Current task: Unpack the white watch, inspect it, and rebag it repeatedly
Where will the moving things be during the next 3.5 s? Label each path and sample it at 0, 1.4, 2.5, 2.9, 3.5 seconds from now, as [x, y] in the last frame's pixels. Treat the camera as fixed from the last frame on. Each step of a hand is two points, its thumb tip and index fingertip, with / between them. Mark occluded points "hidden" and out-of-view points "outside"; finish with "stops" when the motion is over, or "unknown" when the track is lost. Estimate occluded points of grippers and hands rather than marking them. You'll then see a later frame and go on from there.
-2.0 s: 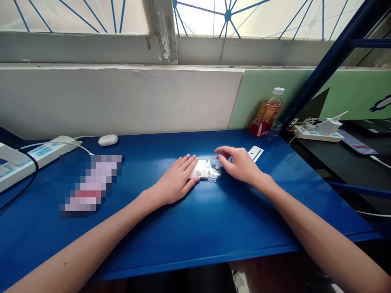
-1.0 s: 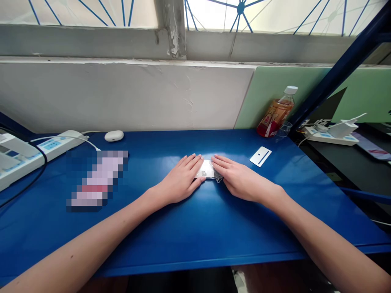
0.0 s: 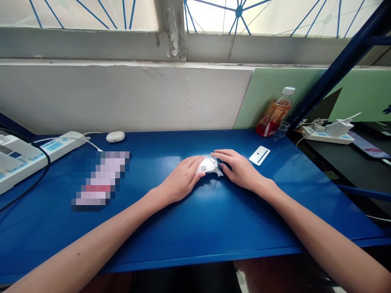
clear plastic bag with paper insert: [209, 166] [212, 175] stops
left hand: [205, 173]/[207, 161] [195, 164]/[197, 159] [207, 193]/[201, 159] stops
right hand: [222, 164]/[210, 156] [218, 158]/[219, 162] [219, 197]/[215, 155] stops

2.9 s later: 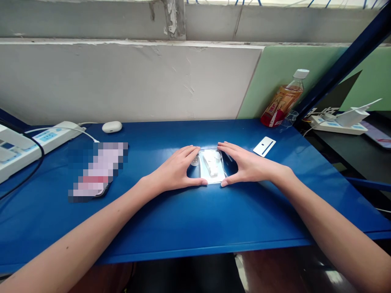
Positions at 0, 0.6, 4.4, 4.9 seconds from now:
right hand: [222, 188]/[217, 147] [224, 187]/[217, 147] [212, 190]/[214, 149] [213, 189]/[214, 149]

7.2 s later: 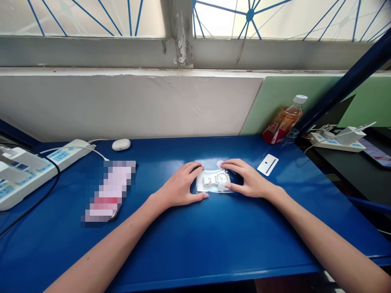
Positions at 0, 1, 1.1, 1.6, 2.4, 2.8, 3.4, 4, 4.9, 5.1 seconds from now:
left hand: [208, 197]/[206, 169] [208, 193]/[205, 168] [208, 193]/[205, 169] [205, 190]/[206, 170] [201, 184]/[202, 163] [204, 194]/[205, 172] stops
right hand: [225, 186]/[220, 166] [228, 197]/[220, 169] [227, 197]/[220, 169] [226, 198]/[218, 173] [224, 178]/[223, 170] [225, 186]/[219, 170] [227, 201]/[219, 171] [226, 198]/[220, 167] [227, 183]/[217, 174] [230, 182]/[217, 174]

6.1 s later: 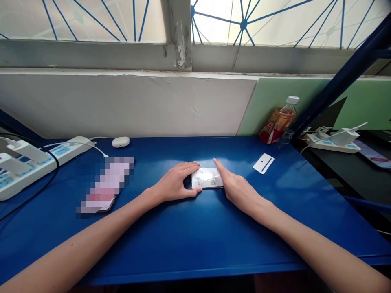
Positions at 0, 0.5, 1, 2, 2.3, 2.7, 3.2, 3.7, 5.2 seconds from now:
white wristwatch: hidden hidden hidden [218, 179] [219, 178] [218, 178] [218, 178] [220, 177] [227, 166]
left hand: [200, 191]/[203, 168] [199, 190]/[202, 167] [196, 187]/[200, 168] [201, 190]/[201, 170] [201, 189]/[200, 168] [201, 190]/[201, 169] [202, 191]/[201, 170] [202, 191]/[202, 170] [205, 184]/[203, 168]
right hand: [231, 183]/[213, 159] [230, 179]/[213, 164] [224, 180]/[216, 175] [222, 184]/[218, 180] [226, 178]/[222, 173] [217, 185]/[215, 177] [220, 185]/[216, 177] [223, 184]/[219, 176] [231, 169]/[228, 164]

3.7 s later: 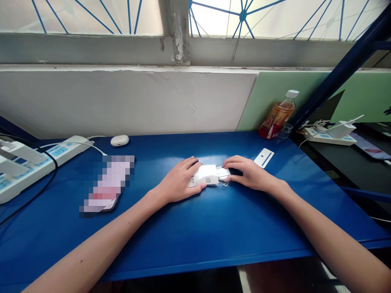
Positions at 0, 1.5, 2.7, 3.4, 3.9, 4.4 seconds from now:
white wristwatch: [222, 173] [229, 161] [220, 159] [216, 164] stops
clear plastic bag with paper insert: [208, 176] [209, 171] [197, 170] stops
left hand: [205, 186]/[203, 166] [207, 180]/[204, 164] [232, 165]/[237, 178] [224, 171]/[236, 183] stops
right hand: [225, 179]/[221, 172] [233, 164]/[230, 160] [217, 131]/[215, 144] [218, 141]/[199, 144] [222, 135]/[201, 142] [220, 137]/[200, 146]

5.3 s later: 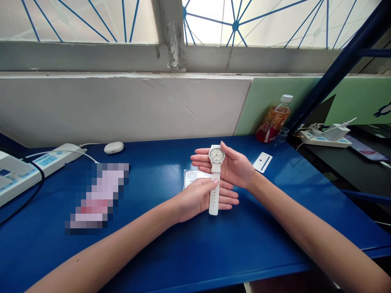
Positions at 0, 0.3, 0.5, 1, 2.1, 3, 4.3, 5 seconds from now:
left hand: [223, 178]/[235, 191] [220, 178]/[236, 191] [221, 179]/[235, 191] [223, 174]/[231, 180] [223, 179]/[236, 189] [223, 180]/[235, 190] [219, 180]/[234, 187] [226, 179]/[227, 183]
right hand: [218, 142]/[197, 151] [220, 141]/[196, 152] [221, 147]/[197, 151] [220, 142]/[214, 143] [220, 143]/[200, 149] [220, 145]/[199, 153] [216, 151]/[205, 143] [219, 144]/[195, 158]

